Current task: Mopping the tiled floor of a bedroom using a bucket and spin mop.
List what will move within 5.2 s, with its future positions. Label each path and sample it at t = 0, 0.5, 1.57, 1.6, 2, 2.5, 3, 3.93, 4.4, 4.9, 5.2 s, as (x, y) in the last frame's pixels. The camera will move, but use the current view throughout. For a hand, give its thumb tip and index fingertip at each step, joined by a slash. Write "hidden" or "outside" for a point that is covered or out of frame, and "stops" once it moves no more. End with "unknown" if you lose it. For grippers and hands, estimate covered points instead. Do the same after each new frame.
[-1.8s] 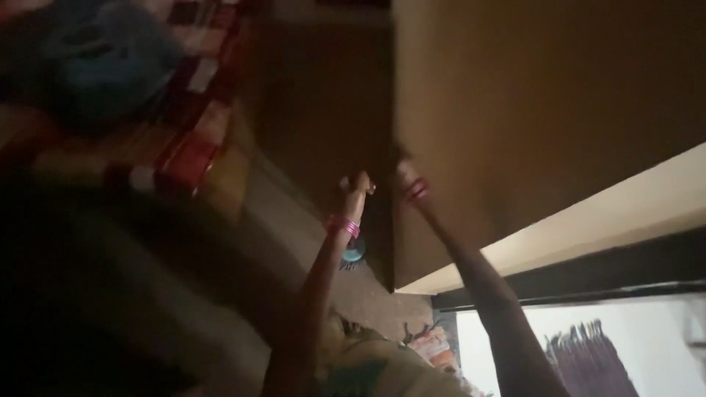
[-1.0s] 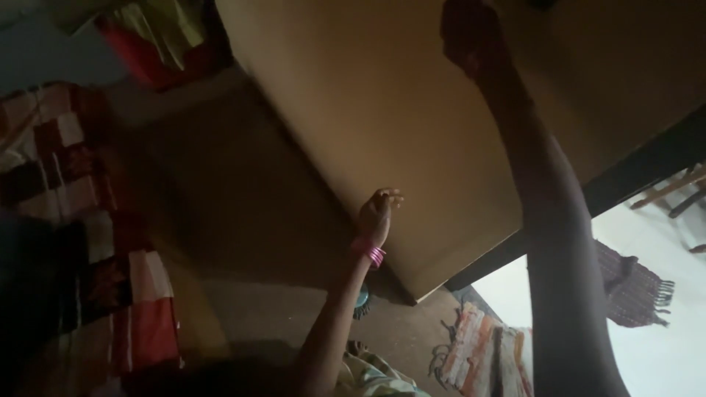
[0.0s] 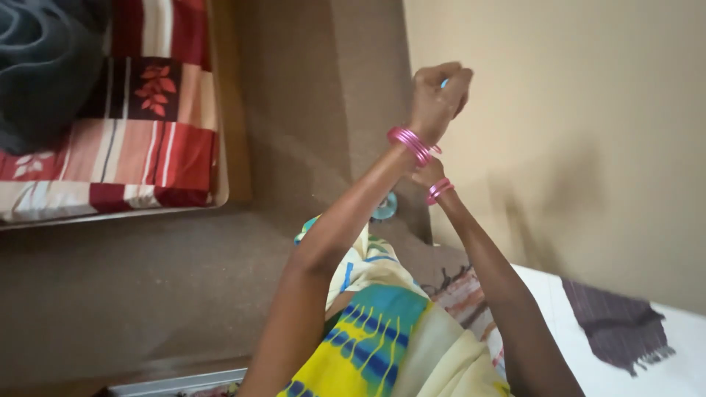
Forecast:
turquoise spin mop with metal handle: (386, 205) (353, 20) outside outside outside outside outside outside outside outside outside
left hand: (465, 70)/(458, 99) outside outside outside outside outside outside outside outside outside outside
right hand: (399, 169)/(403, 155) (330, 56)/(333, 40) outside outside outside outside outside outside outside outside outside

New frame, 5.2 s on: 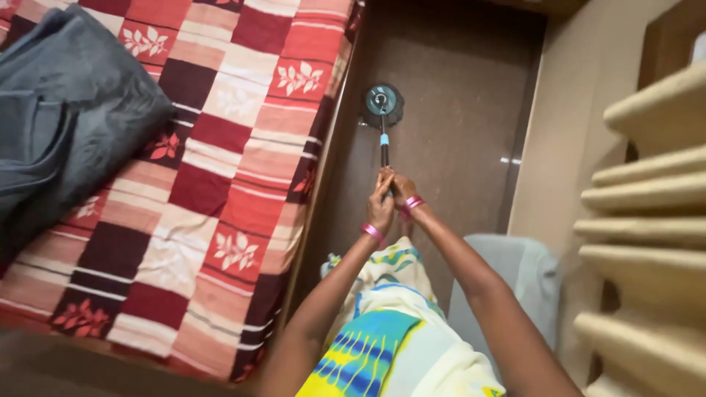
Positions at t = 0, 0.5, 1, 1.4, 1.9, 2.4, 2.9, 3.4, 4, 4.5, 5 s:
turquoise spin mop with metal handle: (384, 140) (398, 90) (386, 117) (385, 62) (393, 33) (406, 42) (444, 44) (466, 46) (453, 75) (442, 138) (467, 102)
left hand: (388, 196)/(392, 173) (401, 133)/(396, 119) (391, 182)/(384, 163) (386, 130)/(379, 121) (396, 105)/(390, 95) (402, 117)/(395, 103) (422, 116)/(421, 99) (442, 119)/(442, 102) (415, 139)/(419, 122) (400, 205)/(401, 194) (432, 161)/(431, 159)
right hand: (382, 184)/(378, 168) (395, 141)/(392, 134) (387, 181)/(383, 164) (385, 128)/(383, 109) (395, 81)/(389, 73) (399, 94)/(402, 82) (424, 92)/(433, 83) (443, 93)/(452, 83) (423, 118)/(434, 111) (411, 176)/(418, 171) (441, 142)/(447, 135)

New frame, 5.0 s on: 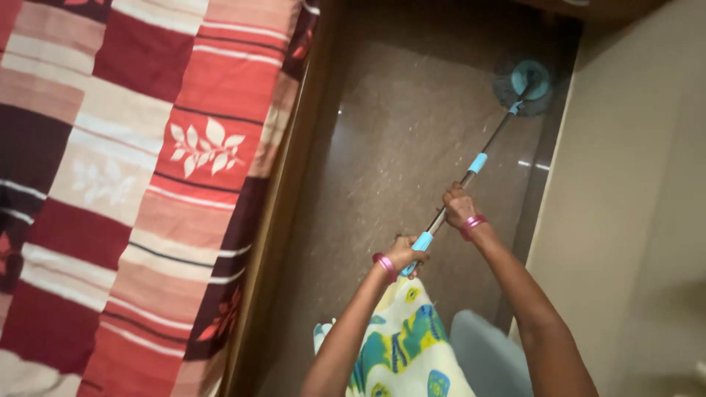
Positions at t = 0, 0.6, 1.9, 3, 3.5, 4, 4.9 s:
turquoise spin mop with metal handle: (478, 163) (423, 127) (505, 91) (455, 104) (481, 128) (533, 60) (481, 51)
left hand: (423, 259)/(422, 252) (391, 245)/(390, 224) (457, 185)/(454, 167) (420, 225)/(420, 213) (428, 226)/(427, 211) (504, 155)/(489, 144) (455, 156)/(456, 152)
right hand: (437, 209)/(446, 201) (396, 188)/(398, 175) (487, 131)/(485, 127) (440, 151)/(439, 149) (462, 167)/(460, 162) (506, 123)/(509, 102) (462, 99)/(459, 107)

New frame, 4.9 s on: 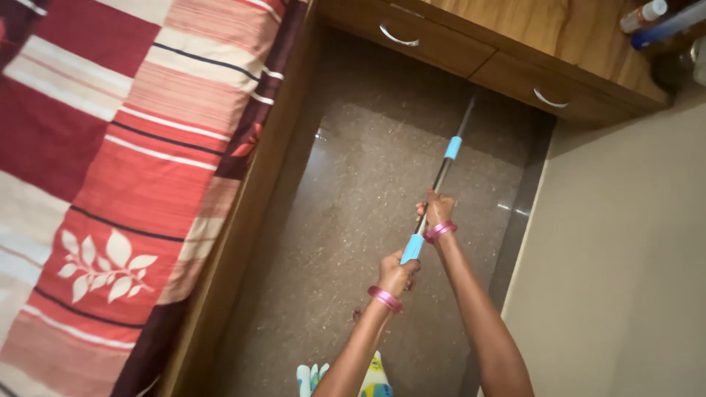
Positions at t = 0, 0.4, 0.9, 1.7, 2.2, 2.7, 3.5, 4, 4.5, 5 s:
turquoise spin mop with metal handle: (452, 149) (378, 177) (272, 356) (289, 282) (472, 231) (499, 333) outside outside (366, 318) outside
left hand: (416, 264)/(418, 257) (362, 313)/(361, 300) outside outside/(186, 393) (409, 314)/(411, 301) outside/(419, 380) outside outside outside outside
right hand: (431, 190)/(428, 197) (367, 221)/(363, 233) (279, 343)/(273, 357) (251, 311)/(269, 300) (405, 254)/(424, 250) (404, 303)/(426, 312) outside outside (331, 300)/(335, 299) (229, 387)/(225, 383)

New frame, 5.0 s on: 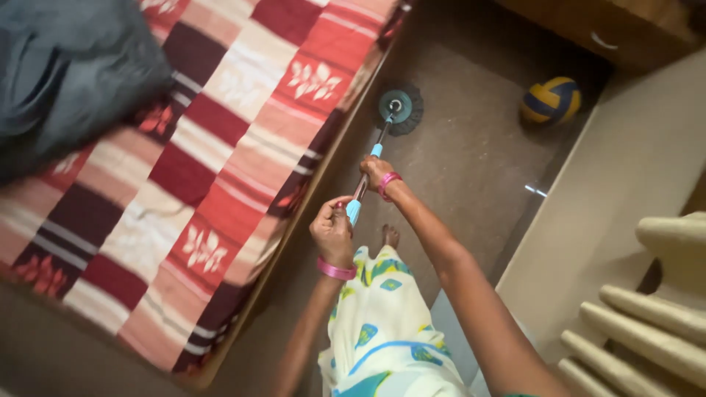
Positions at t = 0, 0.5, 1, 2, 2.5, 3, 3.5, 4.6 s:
turquoise spin mop with metal handle: (377, 150) (312, 275) (362, 204) (368, 249) (376, 280) (494, 212) (537, 161) (282, 320)
yellow and blue volleyball: (550, 101) (550, 101) (550, 101) (550, 101) (550, 101) (581, 133) (622, 67) hidden
left hand: (341, 203)/(350, 200) (266, 355)/(273, 354) (319, 255)/(323, 258) (302, 288)/(308, 290) (304, 309)/(308, 315) (456, 264)/(456, 264) (497, 199)/(496, 199) outside
right hand: (366, 177)/(365, 173) (301, 299)/(305, 290) (339, 234)/(341, 232) (329, 263)/(336, 261) (343, 282)/(341, 281) (459, 240)/(460, 237) (491, 196)/(497, 191) (285, 337)/(287, 330)

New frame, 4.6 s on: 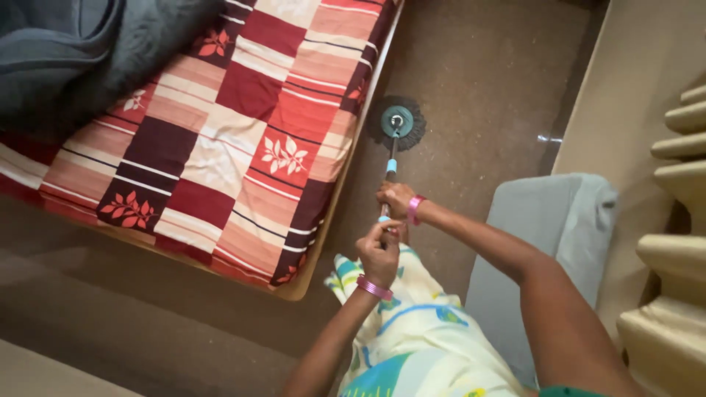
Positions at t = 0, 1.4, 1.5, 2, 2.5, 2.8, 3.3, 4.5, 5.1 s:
turquoise spin mop with metal handle: (392, 165) (336, 235) (325, 260) (346, 230) (448, 176) (479, 180) (413, 226) (383, 222) (417, 255)
left hand: (393, 226)/(396, 223) (303, 296)/(308, 299) (289, 323)/(293, 323) (303, 289)/(305, 286) (413, 221)/(412, 220) (440, 213)/(439, 213) (362, 262)/(363, 262) (325, 271)/(329, 272) (369, 279)/(372, 282)
right hand: (382, 211)/(382, 203) (320, 260)/(331, 251) (313, 279)/(320, 270) (325, 254)/(331, 250) (415, 203)/(420, 204) (438, 201)/(445, 204) (376, 236)/(384, 240) (352, 233)/(366, 233) (380, 245)/(397, 250)

